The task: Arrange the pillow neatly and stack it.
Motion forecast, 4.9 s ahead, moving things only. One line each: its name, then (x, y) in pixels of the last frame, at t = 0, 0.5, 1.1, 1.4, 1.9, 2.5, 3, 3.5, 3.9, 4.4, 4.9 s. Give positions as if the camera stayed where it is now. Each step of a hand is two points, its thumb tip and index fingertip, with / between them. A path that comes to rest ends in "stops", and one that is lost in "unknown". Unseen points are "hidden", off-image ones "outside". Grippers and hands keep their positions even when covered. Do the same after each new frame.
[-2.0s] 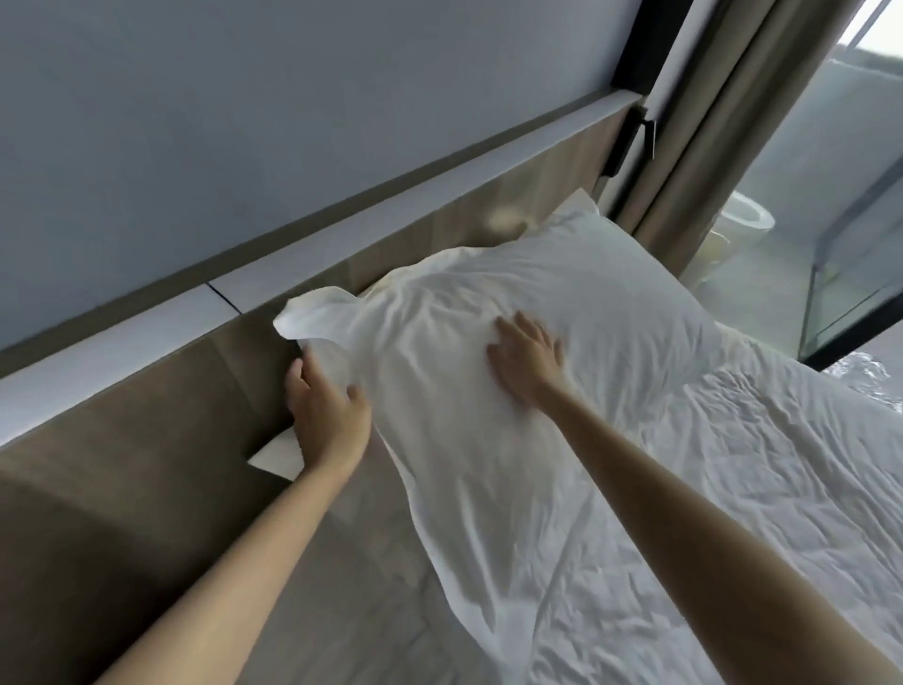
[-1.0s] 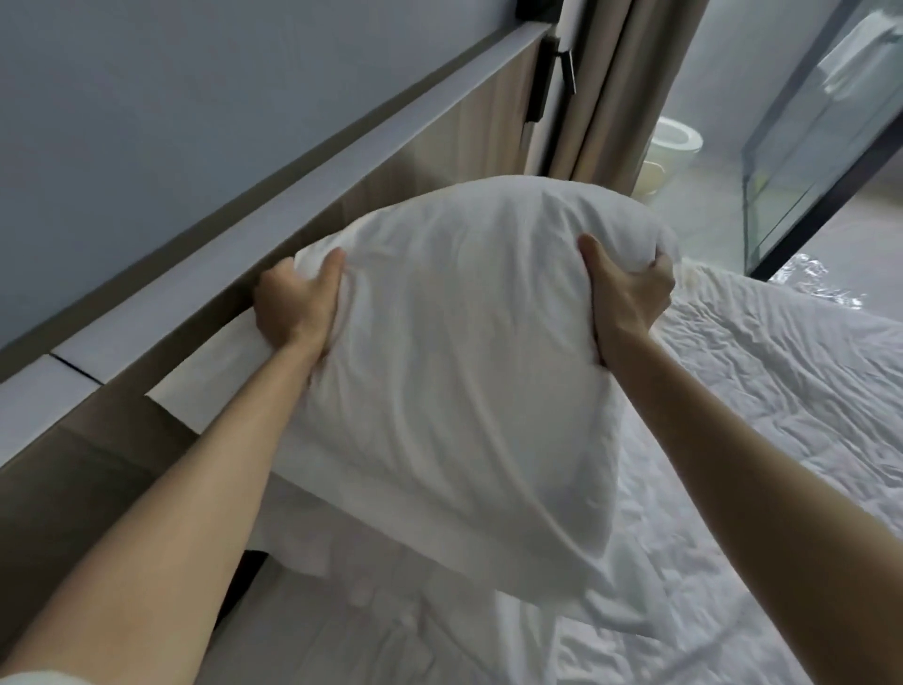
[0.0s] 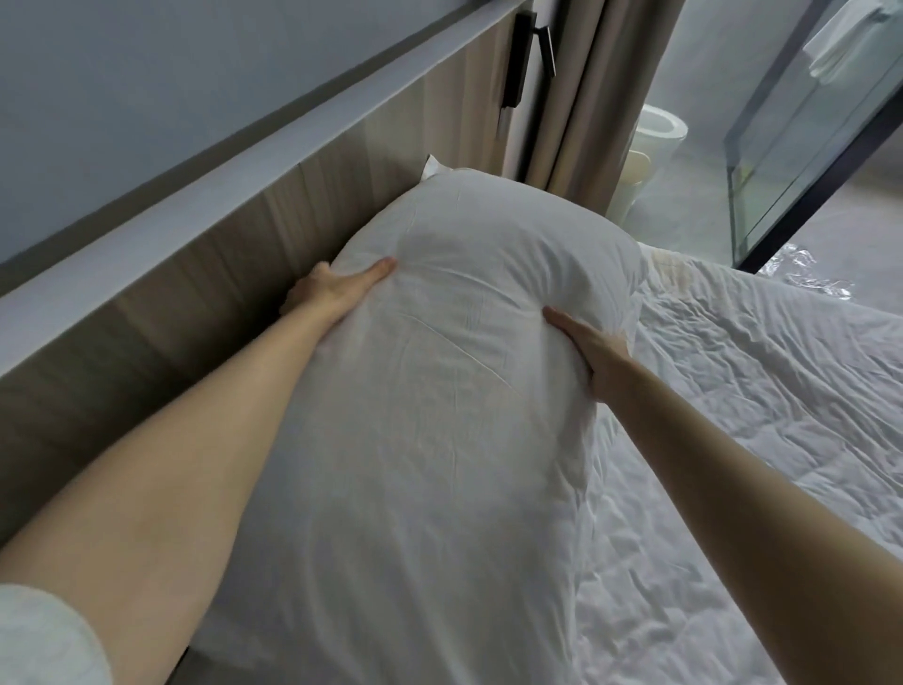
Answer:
white pillow: (444, 381) (450, 353) (434, 338) (404, 390) (437, 474) stops
left hand: (399, 253)/(333, 268) (362, 246)/(340, 225) (360, 351)/(323, 319) (276, 472)/(234, 431) outside unknown
right hand: (547, 304)/(596, 326) (580, 314)/(633, 270) (408, 403)/(432, 341) (381, 539)/(438, 421) outside/(459, 682) unknown

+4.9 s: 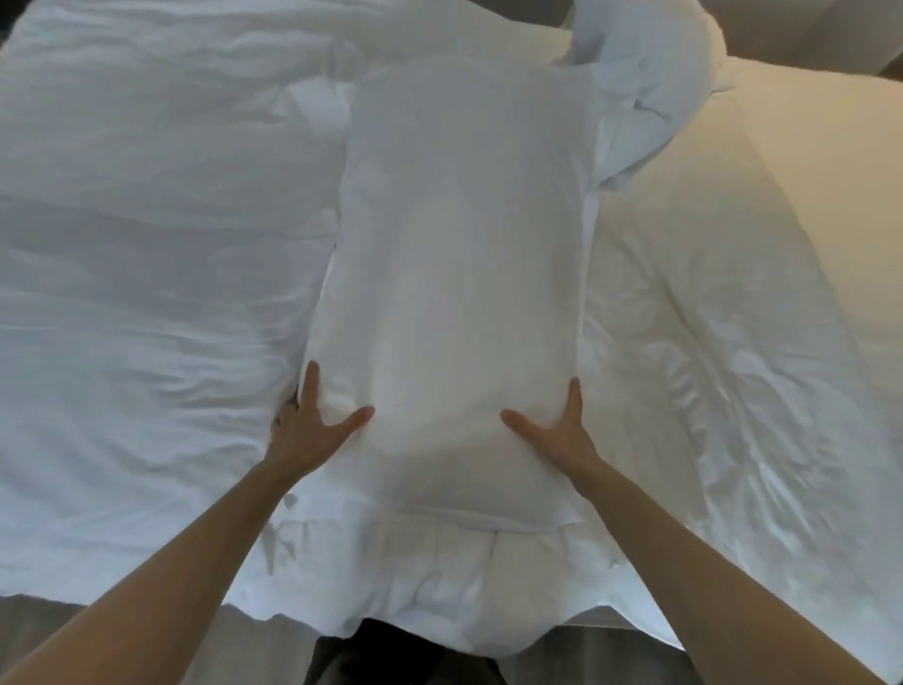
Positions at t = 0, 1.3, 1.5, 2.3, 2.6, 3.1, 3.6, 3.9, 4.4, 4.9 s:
white pillow: (459, 290) (444, 410) (448, 405) (462, 487) (524, 620) outside hidden hidden hidden hidden
left hand: (373, 407)/(309, 364) (321, 476)/(302, 422) (358, 395)/(320, 365) (373, 383)/(321, 365) (403, 458)/(355, 420) outside unknown
right hand: (501, 410)/(575, 379) (543, 507)/(594, 461) (531, 420)/(592, 395) (584, 417)/(627, 426) (709, 514)/(751, 502) unknown

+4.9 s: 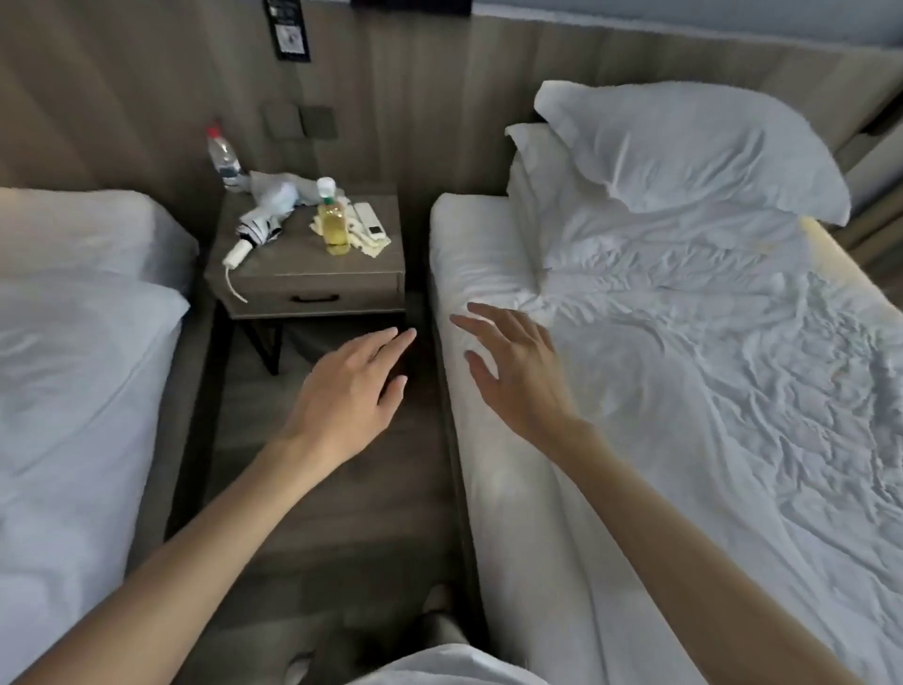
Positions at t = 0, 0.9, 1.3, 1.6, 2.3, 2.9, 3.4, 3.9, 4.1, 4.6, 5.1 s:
white pillow: outside outside outside outside outside outside outside outside outside outside (247, 609)
left hand: (402, 377)/(408, 328) outside unknown
right hand: (473, 351)/(458, 317) outside outside outside unknown

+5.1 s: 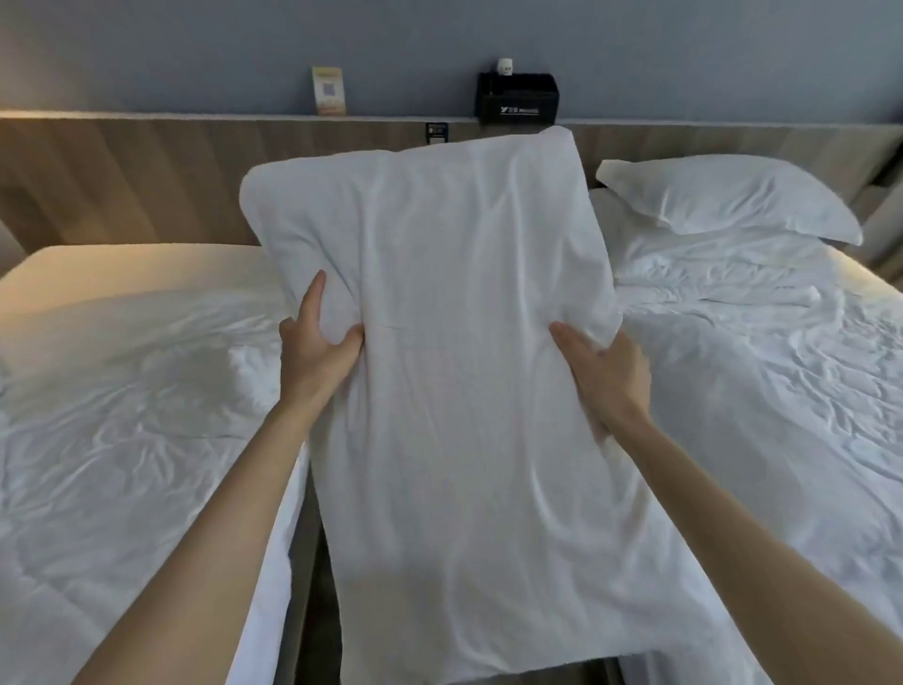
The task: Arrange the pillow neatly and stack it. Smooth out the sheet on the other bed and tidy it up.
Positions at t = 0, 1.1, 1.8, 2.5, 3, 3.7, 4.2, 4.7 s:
white pillow: (466, 403) (731, 472) (731, 472) (731, 472) hidden hidden hidden hidden
left hand: (361, 315)/(313, 268) (754, 303)/(754, 278) (691, 310)/(684, 268) (334, 477)/(286, 429) (82, 503)/(25, 463) (228, 275)/(202, 254) (238, 241)/(223, 225) (251, 271)/(241, 264)
right hand: (559, 322)/(574, 332) (840, 339)/(865, 321) (758, 323)/(759, 286) (433, 398)/(410, 354) (208, 409)/(178, 376) (290, 254)/(276, 236) (285, 227)/(277, 216) (280, 252)/(274, 248)

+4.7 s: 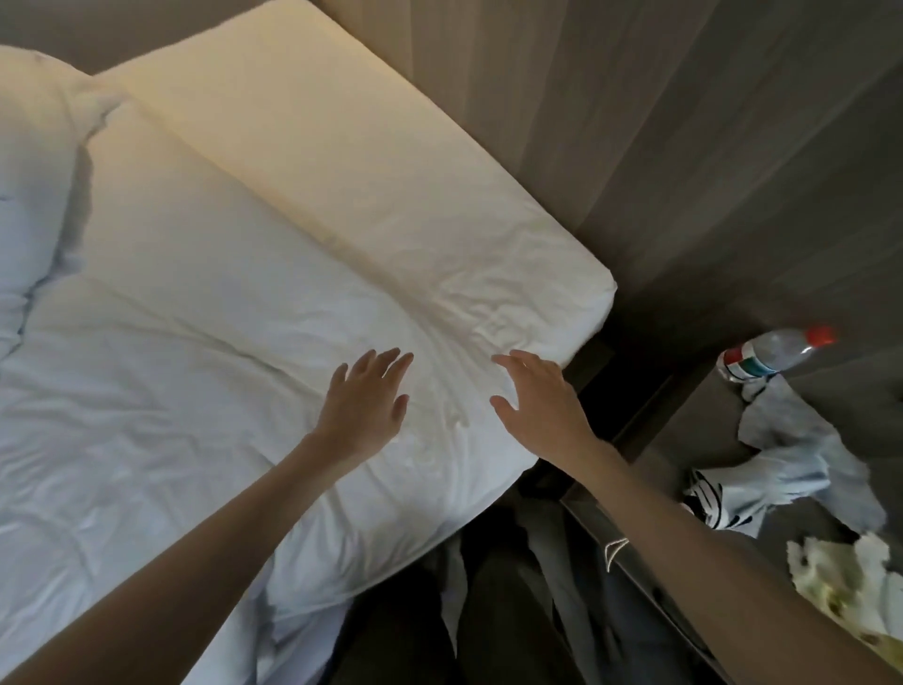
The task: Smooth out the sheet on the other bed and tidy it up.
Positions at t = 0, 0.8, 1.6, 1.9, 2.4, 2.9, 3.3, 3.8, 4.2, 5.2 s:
white duvet: (155, 410) (267, 386) (221, 436) (324, 379) (484, 343) outside stops
left hand: (405, 391)/(406, 346) (399, 375)/(411, 346) (411, 334)/(374, 284) (506, 260)/(465, 201) (612, 217)/(593, 193) (543, 248)/(531, 206) (299, 546)/(253, 474) unknown
right hand: (491, 392)/(495, 351) (452, 393)/(466, 374) (441, 337)/(458, 311) (548, 247)/(569, 242) (693, 259)/(686, 241) (618, 279)/(605, 245) (424, 469)/(384, 407) outside unknown

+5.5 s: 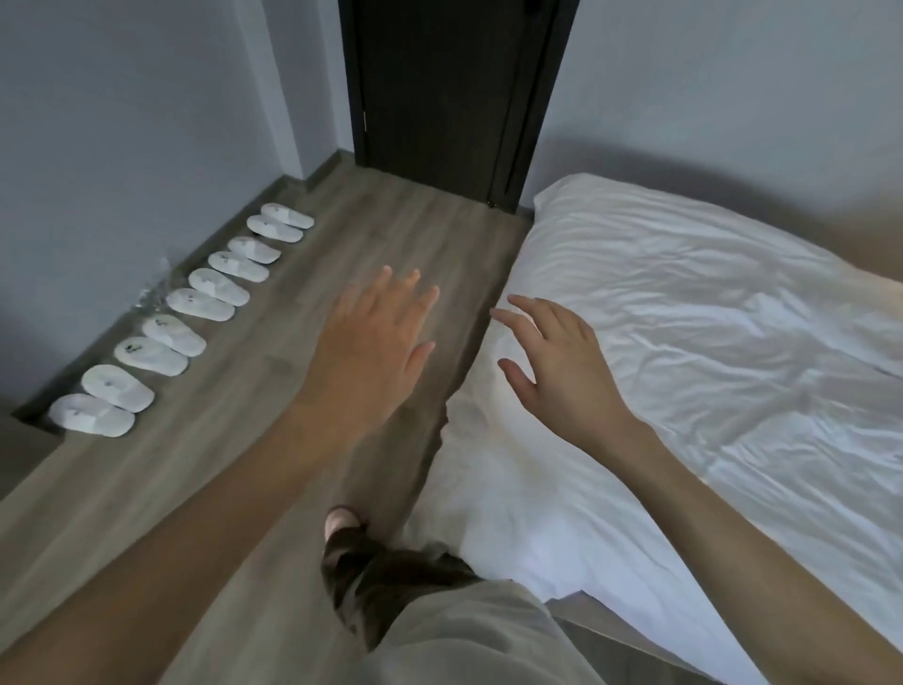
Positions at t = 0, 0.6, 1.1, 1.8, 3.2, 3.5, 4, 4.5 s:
white duvet: (734, 395) (734, 395) (734, 395) (734, 395) (734, 395) (659, 199) (672, 134) (670, 134)
left hand: (425, 341)/(423, 288) (369, 91)/(379, 58) (427, 24)/(446, 4) (518, 15)/(535, 5) (597, 162)/(614, 166) (583, 173)/(605, 178) (581, 149)/(628, 142) (614, 138)/(627, 142)
right hand: (510, 362)/(502, 316) (429, 130)/(433, 93) (463, 57)/(478, 34) (534, 37)/(550, 23) (569, 180)/(601, 184) (575, 185)/(586, 185) (609, 140)/(611, 128) (607, 138)/(613, 137)

